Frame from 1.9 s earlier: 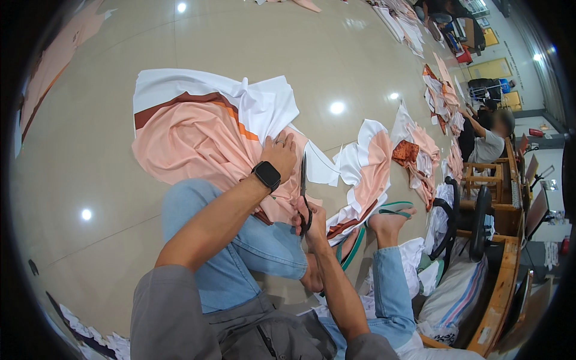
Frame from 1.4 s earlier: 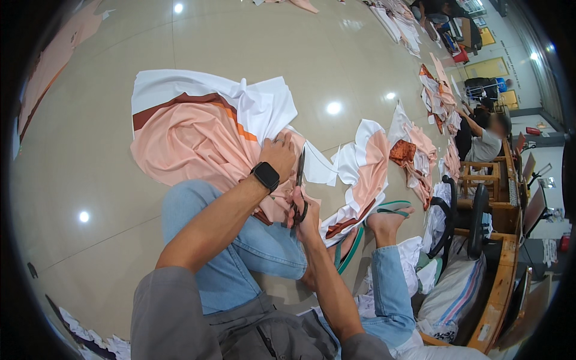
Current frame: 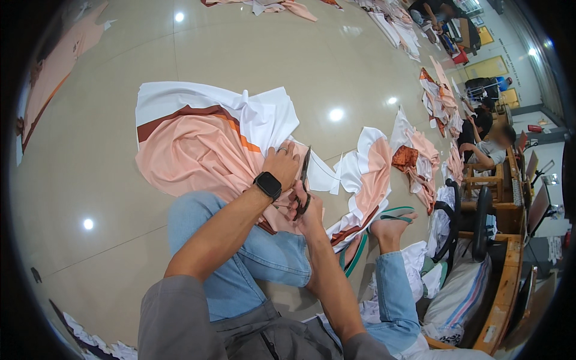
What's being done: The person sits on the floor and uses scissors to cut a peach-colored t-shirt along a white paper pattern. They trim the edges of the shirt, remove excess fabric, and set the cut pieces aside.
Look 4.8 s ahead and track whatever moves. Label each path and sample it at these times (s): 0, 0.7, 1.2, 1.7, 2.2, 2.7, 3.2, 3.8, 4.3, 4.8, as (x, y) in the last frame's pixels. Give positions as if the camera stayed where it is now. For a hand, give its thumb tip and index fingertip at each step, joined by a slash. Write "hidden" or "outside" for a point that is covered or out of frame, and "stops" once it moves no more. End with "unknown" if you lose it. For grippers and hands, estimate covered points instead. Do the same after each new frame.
black scissors: (303, 183) (347, 210) (346, 215) (345, 216) (342, 211) (342, 211) (342, 211) (342, 208) (340, 203) (336, 197)
peach t-shirt panel: (209, 156) (220, 160) (216, 162) (217, 162) (215, 162) stops
left hand: (292, 179)/(293, 158) (306, 201)/(310, 188) (309, 198)/(313, 196) (311, 195)/(313, 191) (309, 196)/(311, 193) (309, 196)/(313, 192) (308, 197)/(312, 193) (308, 196)/(310, 194) (310, 195)/(314, 193) (312, 195)/(316, 193)
right hand: (300, 182)/(295, 196) (346, 222)/(345, 233) (348, 225)/(349, 231) (346, 226)/(347, 233) (343, 220)/(343, 228) (345, 221)/(347, 229) (343, 221)/(347, 229) (343, 219)/(344, 224) (341, 215)/(343, 220) (337, 209)/(339, 215)

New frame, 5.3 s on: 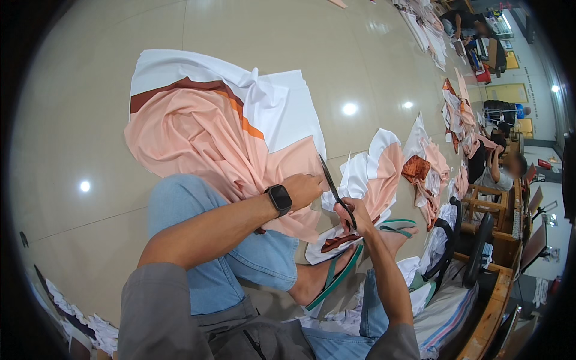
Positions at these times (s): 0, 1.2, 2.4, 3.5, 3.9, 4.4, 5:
black scissors: (336, 193) (330, 178) (337, 170) (384, 221) (438, 202) (531, 199) (338, 241)
peach t-shirt panel: (211, 140) (209, 142) (209, 138) (233, 145) (284, 129) (410, 7) (262, 87)
left hand: (314, 194)/(314, 192) (314, 193)/(313, 192) (314, 194)/(317, 192) (329, 189)/(330, 172) (264, 127)/(262, 122) unknown
right hand: (336, 205)/(336, 211) (329, 189)/(330, 199) (332, 186)/(340, 185) (379, 232)/(371, 238) (429, 212)/(415, 221) (531, 198)/(510, 190) (334, 245)/(321, 249)

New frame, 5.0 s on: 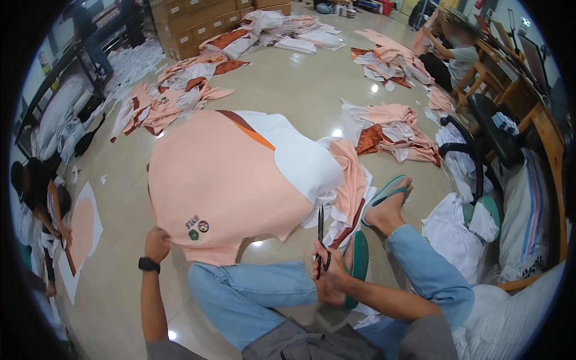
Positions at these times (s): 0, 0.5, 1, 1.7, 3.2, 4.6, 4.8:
black scissors: (320, 241) (312, 254) (320, 238) (314, 229) (286, 214) (262, 192) (258, 191)
peach t-shirt panel: (229, 184) (210, 188) (210, 196) (210, 196) (210, 196) (206, 193) (204, 194)
left hand: (163, 240)/(165, 235) (270, 219)/(253, 201) (281, 236)/(264, 211) (285, 231)/(267, 207) (288, 228)/(265, 206) (257, 222)/(254, 219) (249, 217)/(247, 216)
right hand: (316, 245)/(315, 256) (311, 261)/(322, 271) (322, 243)/(332, 253) (315, 236)/(324, 244) (282, 218)/(296, 229) (255, 196)/(264, 210) (253, 191)/(260, 205)

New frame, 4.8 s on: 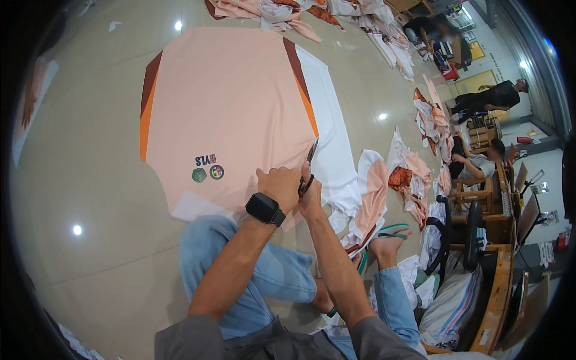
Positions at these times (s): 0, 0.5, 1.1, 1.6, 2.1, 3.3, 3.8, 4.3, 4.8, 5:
black scissors: (309, 164) (308, 156) (311, 152) (334, 180) (333, 227) (329, 215) (330, 205) (328, 193) (326, 182) (325, 181)
peach t-shirt panel: (230, 120) (230, 118) (235, 119) (232, 117) (230, 130) (232, 140) stops
left hand: (294, 190)/(290, 187) (291, 173)/(288, 173) (286, 169)/(283, 163) (276, 183)/(268, 147) (282, 221)/(269, 205) (304, 203)/(305, 201) stops
right hand: (306, 162)/(298, 178) (305, 152)/(295, 164) (309, 141)/(301, 156) (324, 193)/(334, 189) (332, 244)/(343, 236) (330, 221)/(324, 232) (332, 210)/(326, 224) (330, 198)/(324, 212) (328, 184)/(322, 201) (325, 184)/(321, 200)

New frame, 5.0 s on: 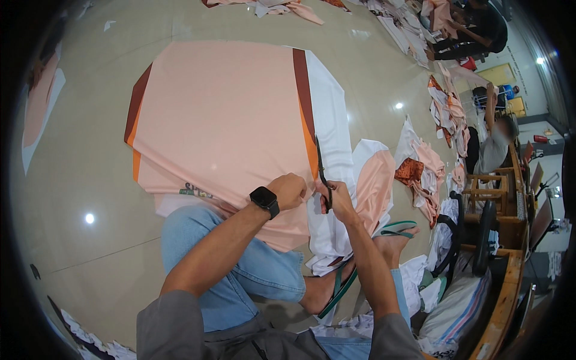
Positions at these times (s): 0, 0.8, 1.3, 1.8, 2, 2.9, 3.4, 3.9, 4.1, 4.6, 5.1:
black scissors: (321, 173) (319, 144) (316, 129) (315, 116) (314, 114) (315, 96) (314, 88) (313, 80) (312, 74) (307, 68) (336, 120)
right hand: (320, 177)/(318, 193) (319, 145)/(317, 164) (316, 130)/(317, 151) (312, 115)/(314, 135) (312, 112)/(313, 132) (309, 92)/(314, 112) (309, 84)/(313, 104) (307, 75)/(311, 94) (308, 71)/(312, 90) (304, 67)/(309, 83) (330, 122)/(329, 133)

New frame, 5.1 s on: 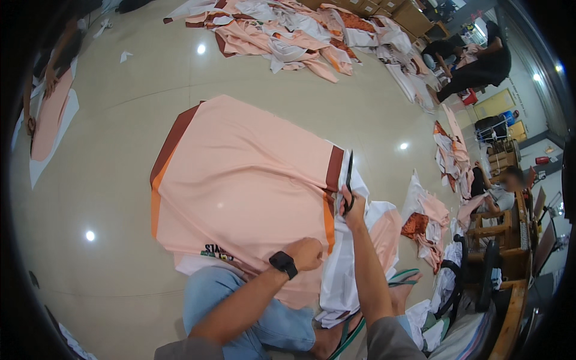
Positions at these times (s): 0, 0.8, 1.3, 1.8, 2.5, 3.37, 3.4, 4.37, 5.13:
black scissors: (348, 184) (361, 263) (341, 289) (317, 299) (317, 294) (315, 285) (314, 285) (314, 281) (311, 279)
peach t-shirt panel: (243, 189) (225, 191) (222, 198) stops
long white fabric offcut: (342, 265) (354, 268) (359, 270) stops
left hand: (317, 261)/(314, 260) (223, 227)/(223, 219) (295, 260)/(295, 251) (295, 265)/(298, 264) (298, 267)/(303, 266) (298, 264)/(304, 265) (298, 264)/(303, 265) (295, 262)/(297, 264) (293, 265)/(301, 267)
right hand: (343, 186)/(342, 196) (355, 262)/(353, 270) (336, 298)/(337, 296) (318, 308)/(317, 312) (314, 304)/(315, 307) (312, 294)/(314, 299) (312, 295)/(313, 299) (309, 290)/(311, 293) (306, 286)/(309, 289)

